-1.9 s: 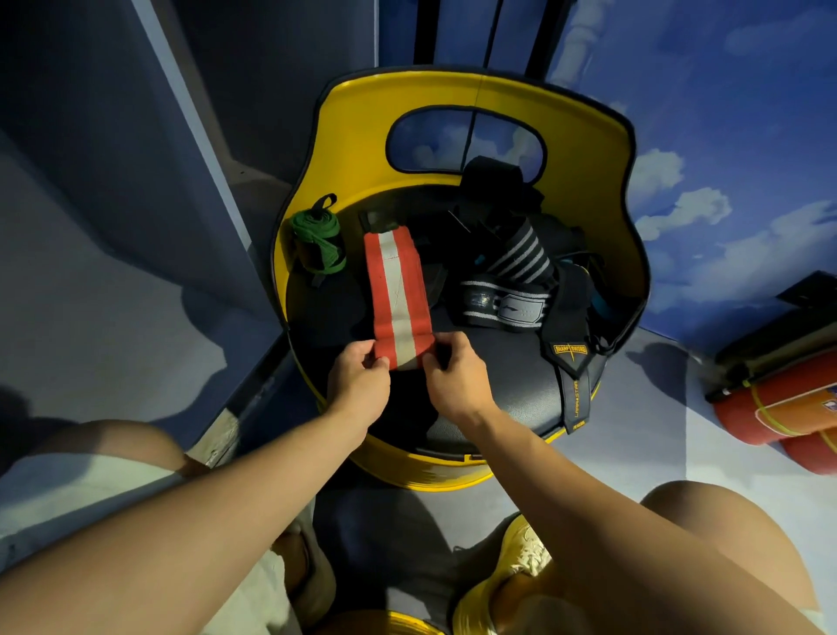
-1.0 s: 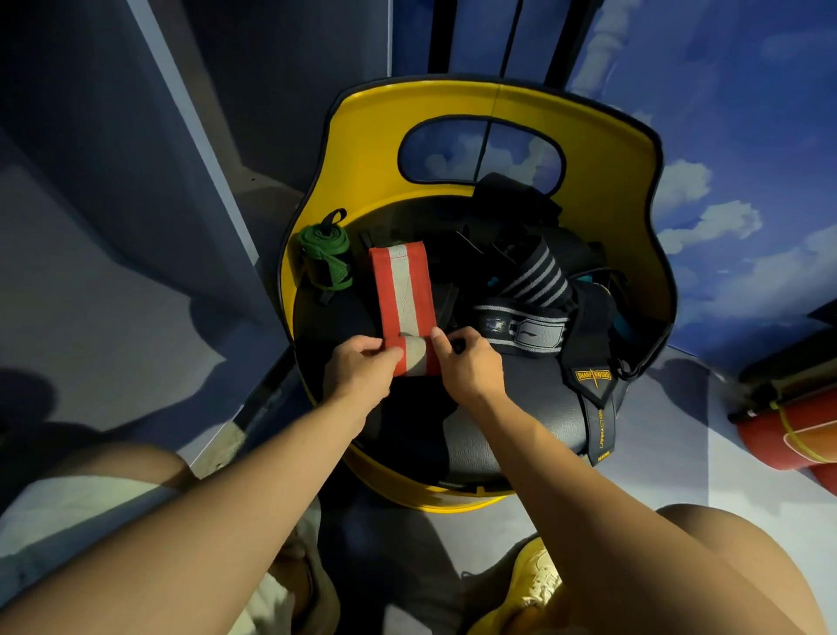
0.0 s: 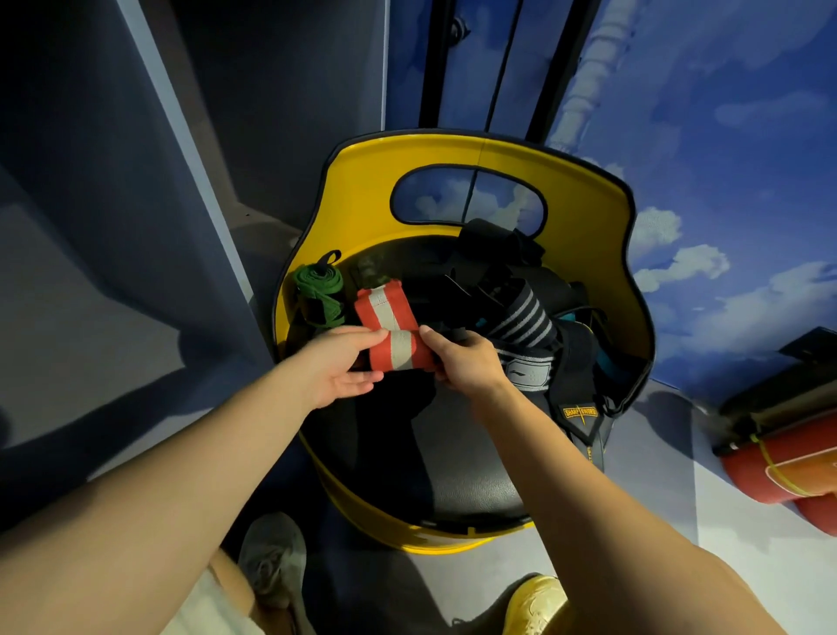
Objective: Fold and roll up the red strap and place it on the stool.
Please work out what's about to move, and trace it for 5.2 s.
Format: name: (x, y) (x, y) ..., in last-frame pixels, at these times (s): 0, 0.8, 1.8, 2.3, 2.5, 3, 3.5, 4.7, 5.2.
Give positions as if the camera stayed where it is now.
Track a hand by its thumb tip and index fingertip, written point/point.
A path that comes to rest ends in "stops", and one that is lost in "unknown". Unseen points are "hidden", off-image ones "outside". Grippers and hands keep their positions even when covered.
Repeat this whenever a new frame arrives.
red strap with white stripe: (394, 333) (393, 316) (393, 320) (388, 317) (384, 319) (377, 328) (381, 334) (391, 337) (395, 341)
black strap with yellow logo: (575, 380) (575, 380) (575, 380) (575, 380) (575, 380) (575, 380) (575, 380) (603, 385) (603, 384)
black wrap with grey stripes: (523, 318) (523, 318) (523, 318) (523, 318) (523, 318) (523, 318) (523, 318) (570, 300) (565, 305)
grey and black patterned wrap: (526, 371) (526, 371) (526, 371) (526, 371) (526, 371) (526, 371) (536, 373) (559, 353) (552, 359)
plain black webbing strap: (497, 253) (497, 253) (497, 253) (497, 253) (497, 253) (482, 263) (482, 265) (490, 256) (489, 259)
left hand: (391, 333)/(382, 337) (385, 330)/(379, 318) (395, 321)/(382, 334) (376, 317)/(369, 329) (370, 312)/(360, 324) (363, 326)/(343, 323) (370, 338)/(357, 337) (384, 346)/(369, 336) (391, 361)/(379, 341)
right hand: (422, 324)/(428, 341) (448, 317)/(434, 334) (410, 333)/(409, 326) (425, 361)/(423, 355) (442, 372)/(438, 369) (504, 389)/(500, 378) (454, 391)/(457, 367) (468, 369)/(475, 338) (471, 383)/(476, 338)

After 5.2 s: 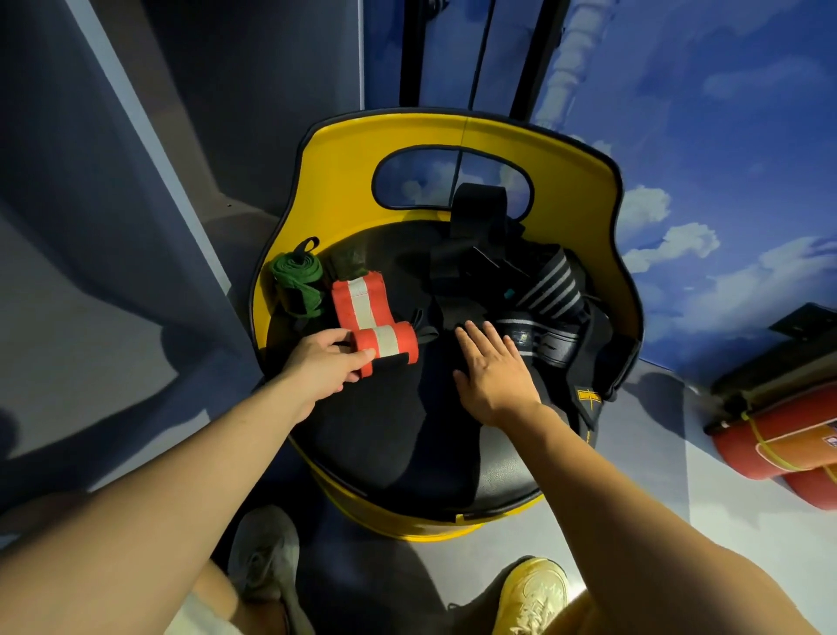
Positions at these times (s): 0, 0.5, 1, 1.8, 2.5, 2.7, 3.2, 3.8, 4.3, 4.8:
red strap with white stripe: (377, 329) (404, 370) (405, 379) (407, 350) (408, 354) (406, 353) (408, 372) (411, 353) (427, 344) (451, 362)
left hand: (373, 350)/(360, 329) (392, 413)/(389, 376) (390, 421)/(386, 386) (386, 375)/(384, 358) (387, 346)/(372, 391) (388, 336)/(380, 377) (387, 384)/(379, 381) (402, 333)/(392, 340) (412, 346)/(406, 311) (439, 383)/(439, 327)
right hand: (456, 369)/(461, 324) (427, 427)/(442, 365) (419, 431)/(424, 384) (426, 386)/(431, 375) (423, 357)/(438, 390) (427, 342)/(434, 361) (424, 390)/(427, 379) (423, 328)/(426, 346) (455, 332)/(434, 331) (471, 307)/(472, 312)

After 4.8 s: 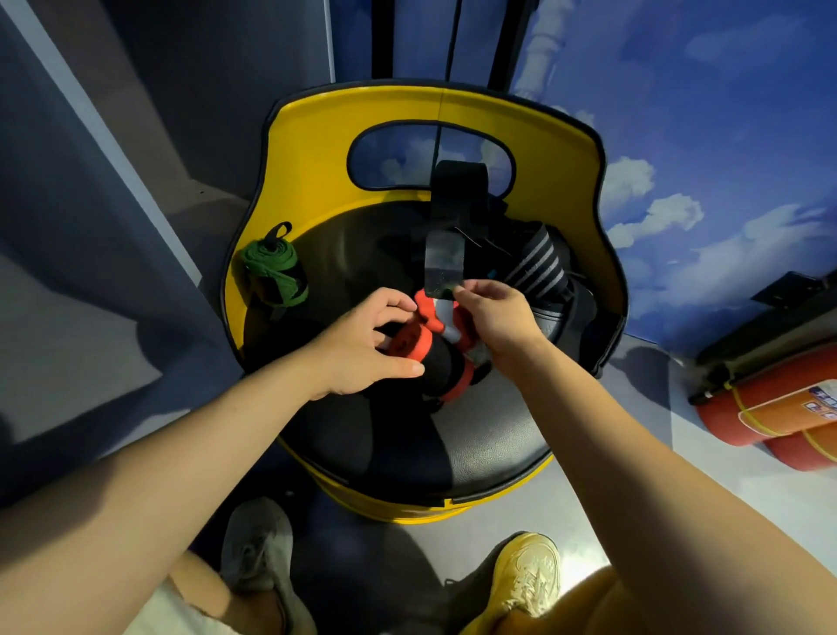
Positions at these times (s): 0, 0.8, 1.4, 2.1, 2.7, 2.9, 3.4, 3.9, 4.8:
red strap with white stripe: (434, 347) (413, 304) (395, 270) (405, 261) (432, 275) (424, 275) (417, 304) (417, 325) (391, 278)
left hand: (421, 370)/(419, 312) (399, 306)/(389, 283) (367, 267)/(365, 257) (379, 269)/(381, 258) (400, 287)/(403, 233) (396, 255)/(386, 242) (399, 296)/(410, 281) (407, 307)/(406, 285) (373, 263)/(367, 239)
right hand: (454, 289)/(454, 295) (486, 233)/(451, 241) (418, 304)/(447, 295) (422, 293)/(409, 304) (442, 251)/(424, 260) (434, 258)/(425, 260) (492, 224)/(425, 271) (463, 246)/(456, 264) (406, 293)/(439, 283)

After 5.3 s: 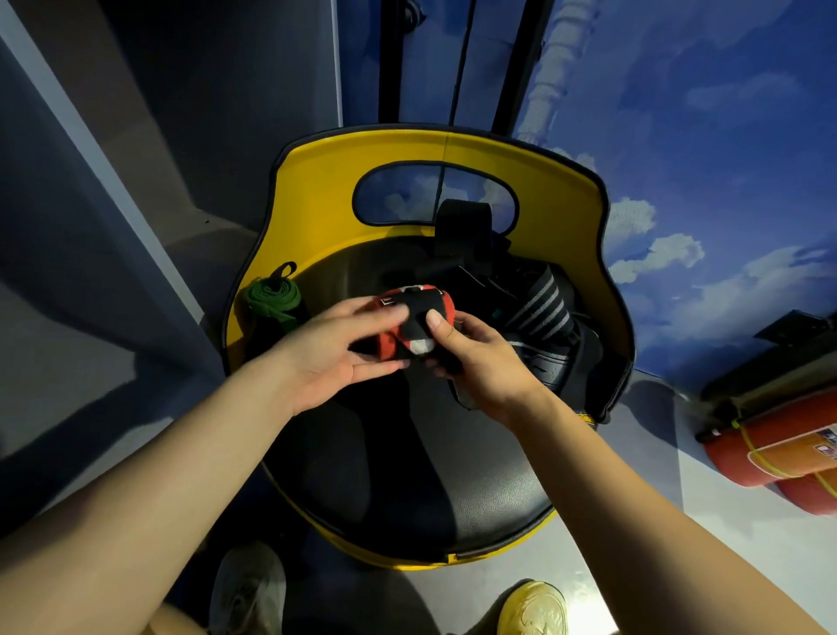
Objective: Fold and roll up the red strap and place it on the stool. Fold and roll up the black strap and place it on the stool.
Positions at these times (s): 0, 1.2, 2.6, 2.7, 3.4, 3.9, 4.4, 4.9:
red strap with white stripe: (415, 323) (397, 331) (389, 364) (380, 349) (350, 303) (340, 281) (326, 277) (324, 280)
left hand: (404, 318)/(406, 305) (396, 363)/(375, 328) (379, 398)/(362, 359) (371, 381)/(349, 347) (337, 331)/(320, 311) (333, 337)/(326, 299) (334, 332)/(321, 300) (347, 354)/(344, 323)
right hand: (428, 316)/(420, 319) (403, 354)/(413, 339) (393, 403)/(410, 369) (388, 388)/(406, 354) (357, 333)/(371, 311) (341, 312)/(359, 297) (343, 313)/(351, 285) (390, 337)/(390, 312)

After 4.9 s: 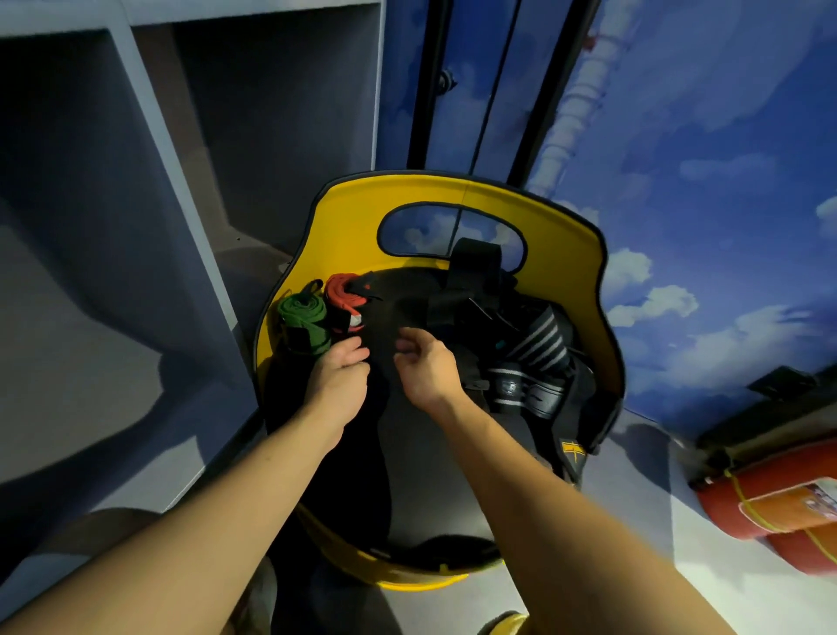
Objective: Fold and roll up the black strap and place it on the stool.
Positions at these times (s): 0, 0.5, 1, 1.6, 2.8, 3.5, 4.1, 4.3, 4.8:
black strap with yellow logo: (575, 418) (575, 418) (575, 418) (576, 414) (521, 343) (495, 287) (502, 287) (508, 276) (553, 188)
left hand: (363, 368)/(362, 340) (426, 410)/(435, 410) (507, 428)/(517, 425) (562, 431)/(555, 435) (484, 365)/(477, 389) (479, 292)/(466, 286) (490, 256)/(457, 247) (490, 229)/(460, 208) (507, 102)/(499, 90)
right hand: (402, 356)/(403, 333) (469, 414)/(465, 416) (542, 431)/(538, 423) (586, 437)/(578, 418) (528, 357)/(527, 359) (491, 319)/(485, 321) (539, 264)/(534, 245) (530, 230)/(539, 224) (600, 61)/(588, 62)

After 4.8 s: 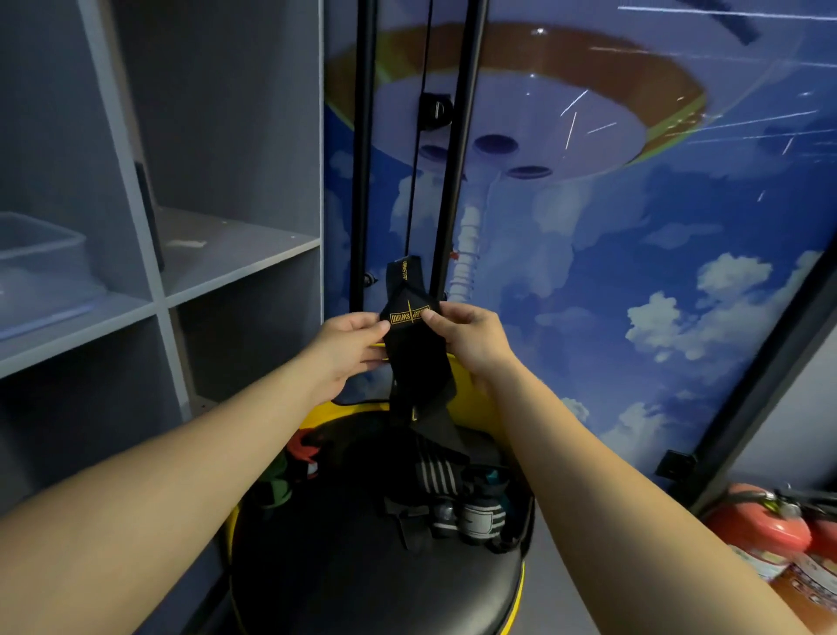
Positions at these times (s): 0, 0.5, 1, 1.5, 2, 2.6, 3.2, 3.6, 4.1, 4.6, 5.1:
black strap with yellow logo: (421, 371) (423, 376) (397, 411) (364, 504) (364, 497) (369, 525) (373, 513) (378, 508) (368, 509) (358, 502) (361, 498)
black wrap with grey stripes: (438, 475) (438, 475) (438, 475) (438, 475) (438, 475) (438, 475) (438, 475) (438, 475) (414, 485) (405, 482) (401, 466)
left hand: (387, 331)/(385, 320) (387, 291)/(397, 284) (362, 297)/(374, 289) (340, 415)/(344, 402) (361, 418)/(362, 409) (364, 463)/(366, 452) (371, 455)/(370, 444) (377, 453)/(377, 441) (365, 450)/(366, 440) (355, 452)/(356, 443) (357, 447)/(358, 437)
right hand: (424, 315)/(422, 312) (442, 287)/(436, 283) (425, 289)/(423, 283) (378, 416)/(385, 411) (382, 416)/(387, 411) (428, 479)/(425, 480) (458, 454)/(475, 450) (464, 462)/(492, 452) (462, 445)/(469, 454) (416, 439)/(412, 446) (430, 427)/(418, 418)

